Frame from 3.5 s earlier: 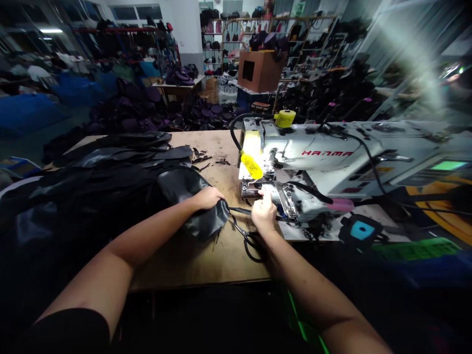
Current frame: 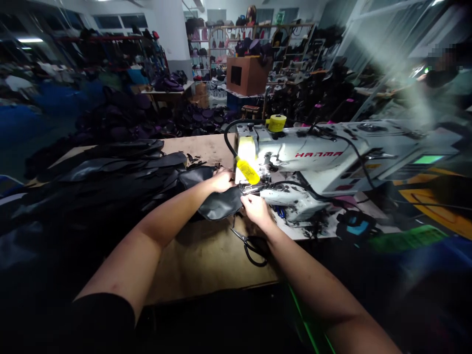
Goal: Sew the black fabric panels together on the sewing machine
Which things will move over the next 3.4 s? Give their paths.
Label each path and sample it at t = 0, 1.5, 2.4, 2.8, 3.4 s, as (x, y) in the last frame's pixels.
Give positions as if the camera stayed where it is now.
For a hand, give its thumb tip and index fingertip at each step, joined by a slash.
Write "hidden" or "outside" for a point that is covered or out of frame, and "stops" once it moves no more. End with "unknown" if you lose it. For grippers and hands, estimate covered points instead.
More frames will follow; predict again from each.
black leather-like fabric piece: (214, 197) (200, 201) (198, 199) (193, 207) (181, 238)
black scissors: (253, 248) (253, 248) (248, 250) (248, 241) (243, 231)
right hand: (242, 195)/(245, 206) (241, 195)/(244, 204) (248, 232)/(247, 234) (253, 249)/(249, 239) (237, 227)/(238, 226)

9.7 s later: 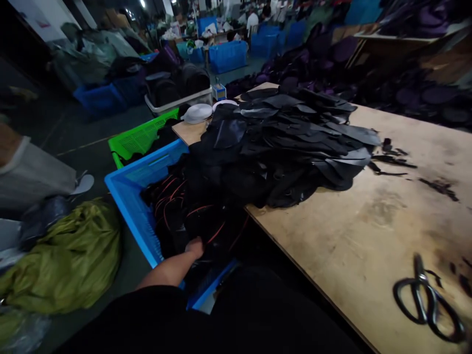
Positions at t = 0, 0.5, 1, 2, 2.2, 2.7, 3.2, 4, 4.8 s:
black fabric piece with red trim: hidden (202, 218) (200, 216) outside outside outside (440, 307) outside (379, 300)
left hand: (203, 244)/(202, 242) (214, 234)/(215, 232) (202, 205)/(205, 211) (402, 280)/(422, 281) (376, 276)/(377, 273) outside (469, 328)/(435, 301) outside (345, 263)/(406, 288)

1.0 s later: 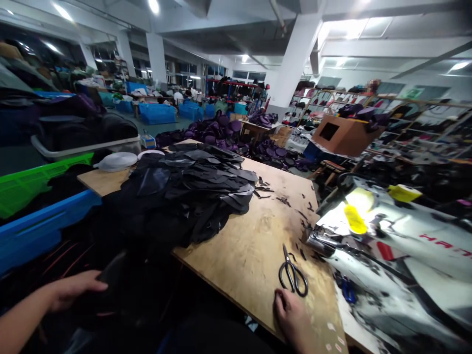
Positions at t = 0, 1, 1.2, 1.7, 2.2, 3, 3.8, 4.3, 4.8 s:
black fabric piece with red trim: (109, 285) (280, 277) (286, 279) (268, 270) (277, 274) (287, 266) (267, 291) (278, 295) (294, 258)
left hand: (112, 268)/(118, 275) (253, 265)/(262, 261) (244, 269)/(249, 267) (277, 261)/(287, 230) (273, 277)/(267, 270) (282, 260)/(282, 246) (248, 272)/(274, 272) (282, 305)/(296, 318) (313, 233)/(310, 231)
right hand: (277, 293)/(274, 295) (305, 296)/(300, 287) (340, 274)/(332, 256) (289, 243)/(277, 222) (280, 254)/(283, 234) (302, 252)/(301, 256) outside outside (294, 275)/(295, 250)

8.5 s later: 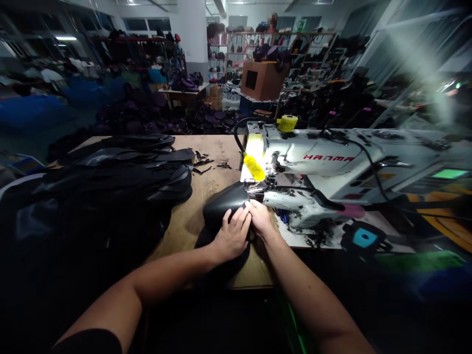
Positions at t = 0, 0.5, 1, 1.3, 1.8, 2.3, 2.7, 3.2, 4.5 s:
black fabric piece with red trim: (225, 224) (223, 230) (227, 235) (230, 227) (224, 222) (229, 214) (226, 209) (224, 201) (235, 201)
left hand: (246, 228)/(249, 211) (240, 230)/(238, 230) (244, 206)/(243, 209) (240, 201)/(242, 198) (239, 203)/(237, 203) (248, 202)/(244, 200) (243, 199)/(241, 203) (236, 210)/(239, 210) (252, 262)/(251, 262)
right hand: (246, 203)/(244, 207) (243, 227)/(238, 225) (247, 211)/(243, 210) (252, 210)/(246, 207) (251, 211)/(251, 216) (249, 205)/(250, 210) (246, 201)/(247, 207) (246, 198)/(242, 205) unknown

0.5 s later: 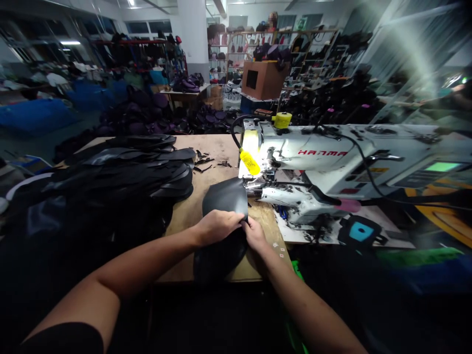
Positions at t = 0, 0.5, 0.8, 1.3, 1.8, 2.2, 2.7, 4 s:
black fabric piece with red trim: (223, 224) (226, 229) (229, 222) (223, 217) (228, 210) (225, 204) (223, 197) (234, 197)
left hand: (238, 224)/(236, 224) (243, 202)/(242, 204) (239, 196)/(240, 194) (237, 199)/(236, 198) (246, 197)/(242, 196) (242, 195)/(240, 198) (234, 205)/(238, 206) (250, 254)/(249, 254)
right hand: (241, 222)/(237, 220) (246, 206)/(242, 205) (250, 205)/(244, 203) (249, 206)/(250, 211) (248, 201)/(249, 205) (245, 197)/(245, 203) (244, 193)/(241, 201) unknown

